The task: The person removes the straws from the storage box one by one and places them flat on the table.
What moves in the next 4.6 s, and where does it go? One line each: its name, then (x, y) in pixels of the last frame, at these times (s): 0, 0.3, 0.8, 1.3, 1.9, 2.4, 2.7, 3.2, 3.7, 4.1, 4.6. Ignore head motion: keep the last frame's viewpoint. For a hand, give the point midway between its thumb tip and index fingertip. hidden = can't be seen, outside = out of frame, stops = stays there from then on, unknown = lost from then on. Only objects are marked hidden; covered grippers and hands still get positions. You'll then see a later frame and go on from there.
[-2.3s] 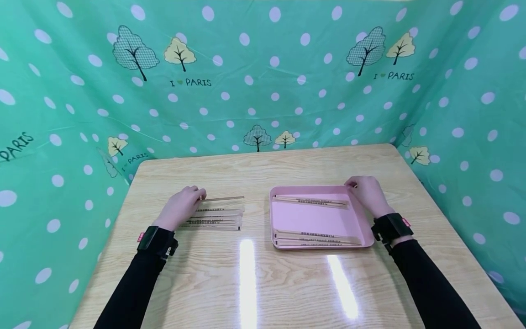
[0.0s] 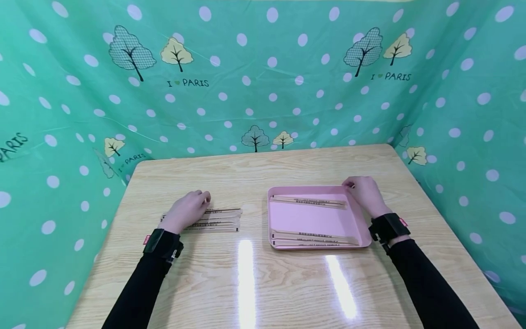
left hand: (207, 204) (224, 197) (263, 190) (293, 193) (303, 196) (304, 203) (300, 201) (297, 202) (300, 200) (299, 196) (290, 197)

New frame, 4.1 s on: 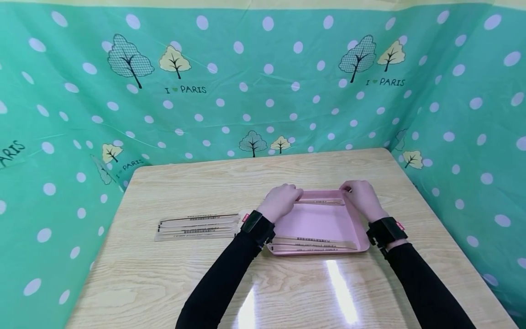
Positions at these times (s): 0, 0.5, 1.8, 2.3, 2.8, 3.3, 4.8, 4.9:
wrapped brown straw: (306, 203) (299, 204) (247, 207) (222, 208) (202, 211) (199, 214) (211, 216) (211, 216)
left hand: (296, 200) (288, 201) (236, 208) (210, 211) (192, 213) (189, 215) (217, 207) (221, 206)

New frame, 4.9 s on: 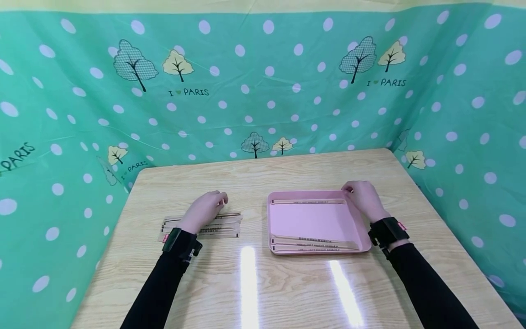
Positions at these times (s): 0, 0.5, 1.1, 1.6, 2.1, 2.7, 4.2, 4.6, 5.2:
wrapped brown straw: (307, 201) (307, 201) (307, 201) (307, 201) (307, 201) (309, 200) (306, 193) (293, 195) (266, 198)
left hand: (223, 206) (240, 205) (260, 202) (287, 199) (306, 196) (305, 202) (302, 197) (288, 195) (262, 200)

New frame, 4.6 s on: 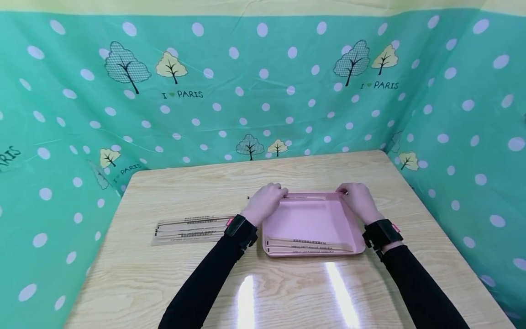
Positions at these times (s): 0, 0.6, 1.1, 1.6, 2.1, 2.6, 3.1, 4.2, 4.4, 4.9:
wrapped brown straw: (288, 197) (261, 201) (244, 204) (223, 205) (204, 211) (198, 215) stops
left hand: (284, 197) (257, 202) (239, 206) (218, 207) (200, 213) (190, 217) (189, 216) (250, 210) (257, 211) (283, 217)

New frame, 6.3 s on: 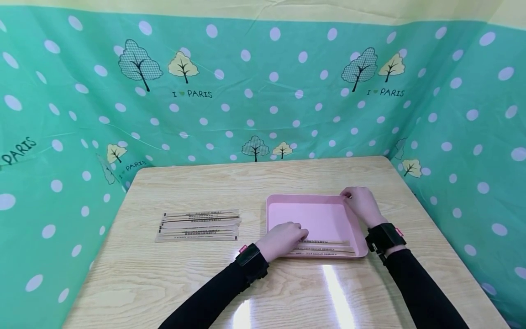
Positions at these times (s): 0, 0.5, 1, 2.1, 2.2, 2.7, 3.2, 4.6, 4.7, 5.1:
wrapped brown straw: (311, 241) (311, 237) (311, 236) (275, 232) (267, 233) (230, 237) (206, 240) (196, 242) (196, 242) (208, 244)
left hand: (301, 242) (302, 237) (299, 234) (268, 234) (261, 235) (222, 240) (198, 243) (188, 245) (190, 244) (202, 242)

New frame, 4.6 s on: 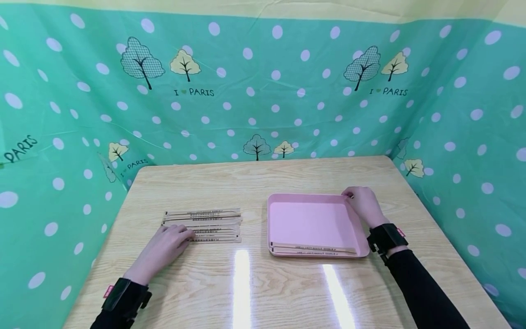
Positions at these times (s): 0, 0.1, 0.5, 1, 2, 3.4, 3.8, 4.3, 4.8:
wrapped brown straw: (312, 247) (312, 247) (312, 247) (312, 247) (312, 247) (315, 245) (315, 241) (313, 236) (300, 239)
left hand: (190, 243) (191, 242) (203, 241) (227, 239) (300, 239) (303, 247) (302, 242) (297, 239) (287, 241)

